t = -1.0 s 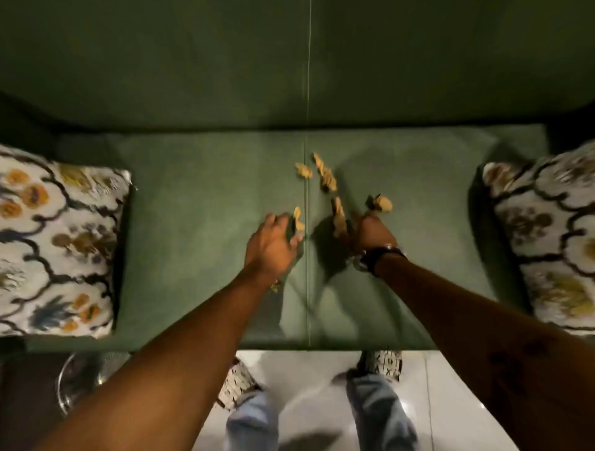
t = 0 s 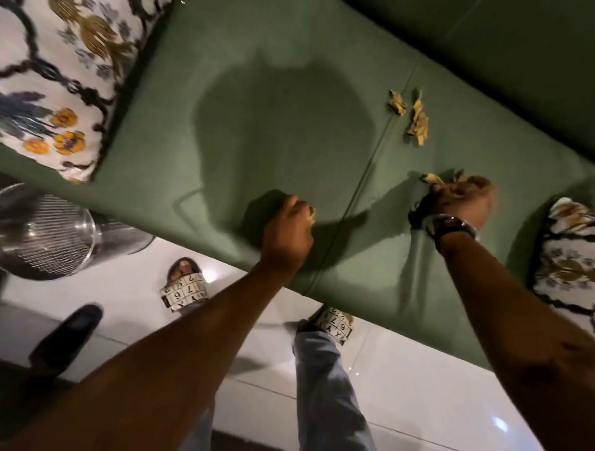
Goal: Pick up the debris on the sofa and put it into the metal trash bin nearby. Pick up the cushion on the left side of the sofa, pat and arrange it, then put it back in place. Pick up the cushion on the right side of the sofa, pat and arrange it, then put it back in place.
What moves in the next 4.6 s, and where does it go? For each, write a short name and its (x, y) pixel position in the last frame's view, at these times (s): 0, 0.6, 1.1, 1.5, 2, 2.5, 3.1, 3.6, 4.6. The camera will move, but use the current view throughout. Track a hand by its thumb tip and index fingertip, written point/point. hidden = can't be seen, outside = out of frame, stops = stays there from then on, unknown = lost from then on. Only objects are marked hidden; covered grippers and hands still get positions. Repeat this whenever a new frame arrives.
small yellowish debris scraps: (311, 216) (113, 250) hidden hidden hidden hidden hidden hidden hidden
bunch of yellowish debris scraps: (444, 180) (179, 245) (35, 223) hidden hidden hidden hidden hidden hidden
small yellowish debris piece: (397, 102) (397, 102) (397, 102) (397, 102) (360, 126) hidden hidden hidden hidden
long yellowish debris clump: (418, 121) (418, 121) (418, 121) (418, 121) (390, 150) (46, 232) hidden hidden hidden
white floral cushion: (60, 74) (60, 74) (60, 74) (60, 74) (60, 74) (60, 74) outside outside hidden
white floral cushion: (567, 260) (567, 260) (567, 260) (567, 260) (567, 260) hidden hidden hidden outside
left hand: (305, 215)/(304, 216) (122, 258)/(111, 263) outside/(6, 249) (364, 123)/(357, 101) (366, 124)/(362, 124) (35, 243)/(31, 236) outside outside outside
right hand: (446, 189)/(462, 183) (196, 250)/(190, 248) (84, 228)/(89, 230) (409, 130)/(434, 116) (405, 152)/(403, 147) (45, 240)/(59, 218) outside outside outside

